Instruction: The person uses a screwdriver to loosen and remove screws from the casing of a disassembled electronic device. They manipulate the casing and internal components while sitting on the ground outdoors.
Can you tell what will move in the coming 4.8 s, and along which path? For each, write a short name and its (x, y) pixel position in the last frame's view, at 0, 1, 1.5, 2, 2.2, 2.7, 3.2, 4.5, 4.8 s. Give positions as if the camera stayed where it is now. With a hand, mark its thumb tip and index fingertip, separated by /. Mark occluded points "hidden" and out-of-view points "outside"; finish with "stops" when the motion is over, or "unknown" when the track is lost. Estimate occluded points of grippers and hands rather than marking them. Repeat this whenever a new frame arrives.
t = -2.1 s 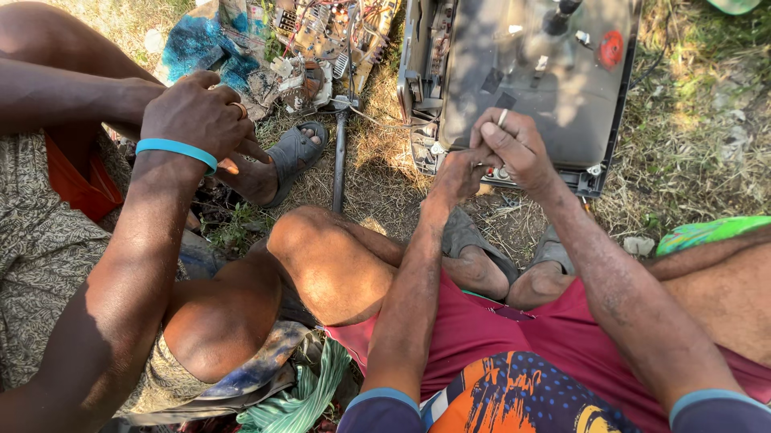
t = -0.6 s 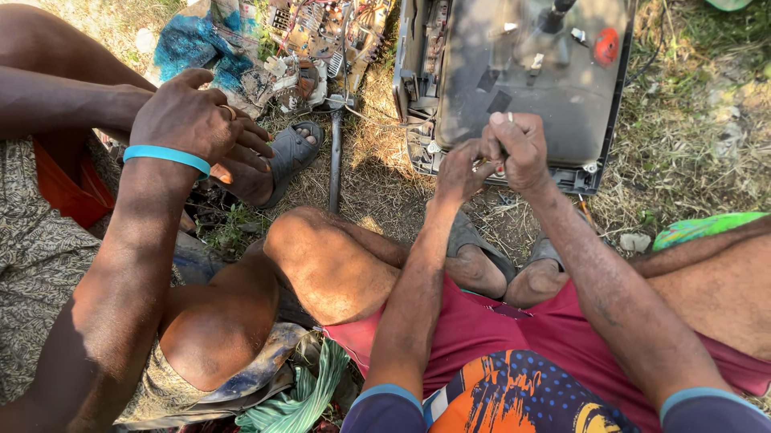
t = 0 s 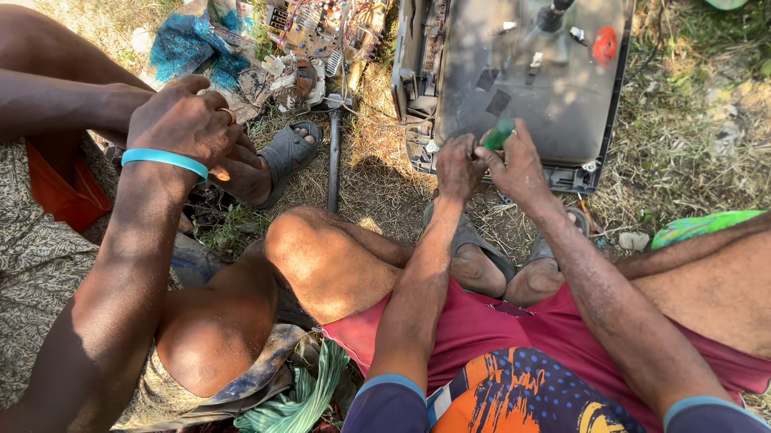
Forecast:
green-handled screwdriver: (494, 141) (495, 146) (488, 140) (497, 146) (499, 142) (522, 127) (577, 110) (553, 129) (563, 129)
small oval speaker: hidden hidden hidden hidden hidden (495, 169) (509, 167) (517, 131) (525, 134)
left hand: (490, 148)/(479, 147) (479, 154)/(480, 147) (477, 154)/(472, 154) (484, 155)/(478, 150) (488, 163)/(486, 151) (481, 168)/(479, 155) (501, 170)/(511, 155) (507, 121)/(519, 122) (505, 121)/(521, 133)
right hand: (478, 148)/(488, 140) (483, 156)/(478, 130) (477, 152)/(483, 147) (477, 160)/(479, 150) (488, 157)/(478, 136) (510, 138)/(505, 129) (560, 125)/(556, 116) (532, 146)/(535, 135) (543, 144)/(545, 136)

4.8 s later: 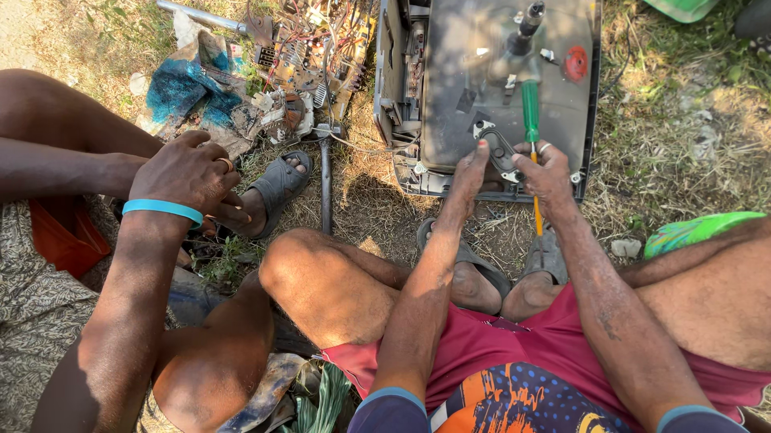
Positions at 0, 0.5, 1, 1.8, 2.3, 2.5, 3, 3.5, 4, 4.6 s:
green-handled screwdriver: (532, 144) (530, 134) (519, 110) (443, 127) (459, 138) (458, 137) (457, 127) (458, 132) (462, 135) (448, 126)
small oval speaker: (498, 152) (507, 195) hidden hidden hidden hidden hidden hidden hidden hidden
left hand: (478, 141)/(495, 150) (462, 165)/(461, 167) (424, 169)/(418, 153) (433, 153)/(443, 143) (446, 166)/(448, 156) (448, 166)/(449, 156) (445, 160)/(448, 148) (449, 160)/(449, 149) (448, 165)/(449, 153) (439, 158)/(442, 151)
right hand: (515, 160)/(517, 152) (529, 151)/(523, 158) (506, 127)/(500, 114) (433, 133)/(431, 108) (445, 146)/(445, 130) (447, 144)/(445, 130) (444, 137)/(442, 122) (446, 137)/(444, 124) (450, 140)/(449, 124) (436, 134)/(434, 122)

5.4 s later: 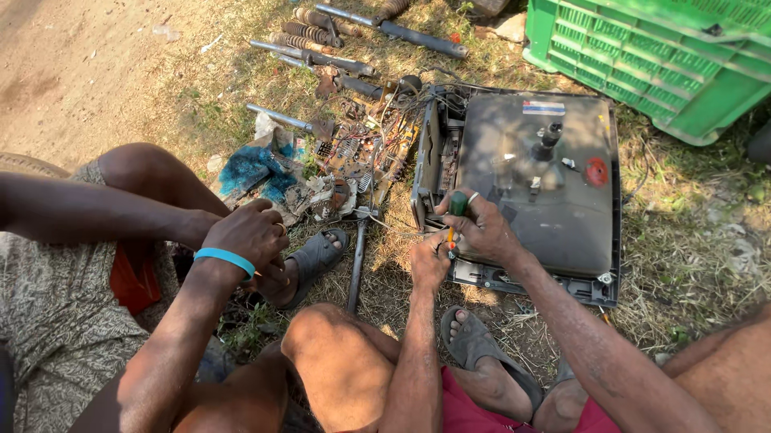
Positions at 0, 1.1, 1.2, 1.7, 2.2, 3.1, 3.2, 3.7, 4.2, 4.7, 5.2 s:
green-handled screwdriver: (455, 214) (420, 216) (421, 219) (426, 236) (427, 233) (417, 234) (421, 235) (420, 237) (418, 239) (414, 242) (424, 244)
left hand: (450, 240)/(455, 228) (439, 220)/(434, 219) (437, 223)/(436, 217) (432, 230)/(430, 228) (432, 234)/(435, 223) (431, 235)/(431, 233) (433, 235)/(434, 232) (435, 236)/(438, 232) (426, 238)/(421, 235) (423, 241)/(420, 234) (433, 239)/(423, 243)
right hand: (446, 221)/(445, 209) (413, 176)/(413, 197) (410, 174)/(420, 199) (405, 189)/(418, 219) (401, 199)/(420, 221) (391, 203)/(410, 227) (410, 196)/(415, 218) (411, 192)/(421, 212) (398, 196)/(413, 227) (394, 201)/(412, 229) (430, 212)/(424, 225)

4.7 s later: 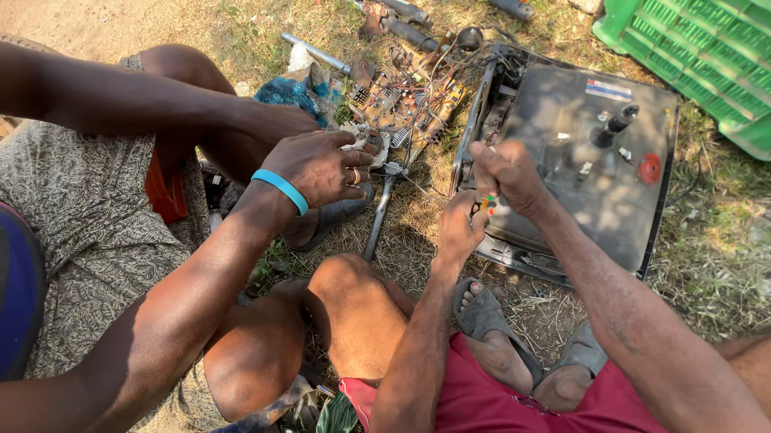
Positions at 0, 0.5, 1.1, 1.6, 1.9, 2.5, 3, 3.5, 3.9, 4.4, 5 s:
green-handled screwdriver: (489, 201) (500, 205) (487, 223) (489, 186) (504, 173) (512, 178) (523, 183) (521, 195) (529, 196) (577, 188) (749, 245)
left hand: (489, 204)/(486, 196) (500, 204)/(487, 207) (501, 206)/(493, 203) (500, 200)/(484, 193) (496, 203)/(486, 195) (504, 199)/(491, 203) (481, 230)/(480, 211) (482, 226)/(477, 209) (479, 222)/(476, 215) (509, 251)/(506, 242) (654, 279)/(682, 258)
right hand: (478, 153)/(488, 187) (515, 172)/(503, 185) (524, 172)/(506, 184) (500, 162)/(477, 171) (492, 175)/(490, 160) (499, 192)/(502, 176) (515, 191)/(517, 175) (512, 198)/(511, 192) (523, 199)/(519, 193) (565, 191)/(565, 180) (729, 240)/(738, 235)

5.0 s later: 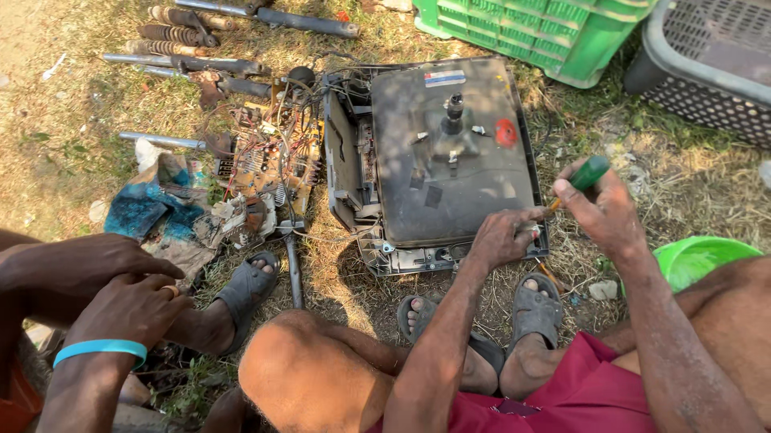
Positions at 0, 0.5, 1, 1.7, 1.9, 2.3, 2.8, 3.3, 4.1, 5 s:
green-handled screwdriver: (576, 185) (589, 192) (593, 192) (594, 204) (591, 210) (607, 208) (606, 204) (590, 205) (580, 206) (607, 195)
left hand: (531, 236)/(543, 209) (556, 225)/(562, 214) (552, 225)/(561, 215) (566, 226)/(565, 216) (569, 222)/(572, 214) (584, 213)/(584, 215) (583, 217)/(591, 212) (562, 220)/(567, 214) (568, 222)/(562, 216) (573, 225)/(570, 215)
right hand: (560, 187)/(565, 179) (578, 191)/(582, 187) (581, 195)/(581, 193) (578, 210)/(577, 205) (624, 175)/(602, 191) (629, 163)/(612, 192) (636, 162)/(623, 194) (601, 160)/(595, 191) (585, 162)/(581, 191) (612, 162)/(601, 181)

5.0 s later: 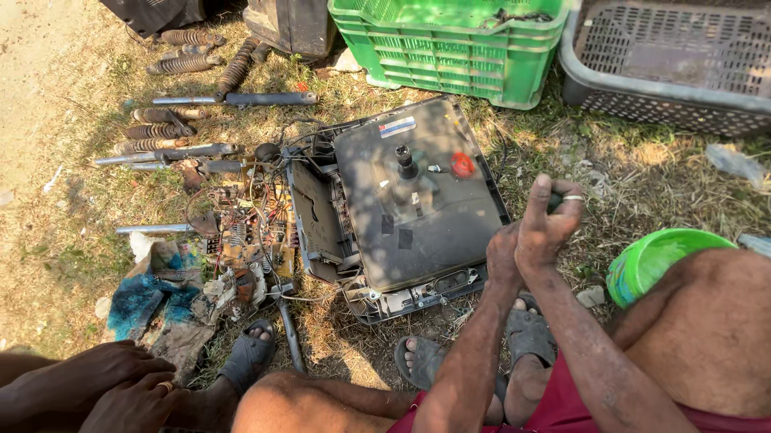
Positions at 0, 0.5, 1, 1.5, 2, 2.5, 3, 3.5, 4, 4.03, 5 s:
green-handled screwdriver: (546, 210) (530, 215) (533, 217) (539, 217) (535, 220) (535, 219) (538, 214) (519, 202) (543, 206) stops
left hand: (536, 237)/(531, 228) (532, 232)/(525, 225) (530, 229)/(525, 227) (530, 231)/(525, 230) (535, 230)/(522, 230) (528, 232)/(527, 227) (527, 231)/(522, 228) (515, 232)/(514, 226) (526, 232)/(526, 223) (526, 234)/(527, 224) (526, 258)/(524, 234)
right hand: (540, 181)/(538, 198) (549, 185)/(540, 194) (552, 172)/(541, 195) (545, 167)/(549, 200) (537, 162)/(539, 197) (545, 165)/(538, 194) (550, 170)/(538, 191) (512, 212)/(515, 193) (525, 226)/(526, 213) (528, 227)/(527, 213) (529, 227)/(528, 222)

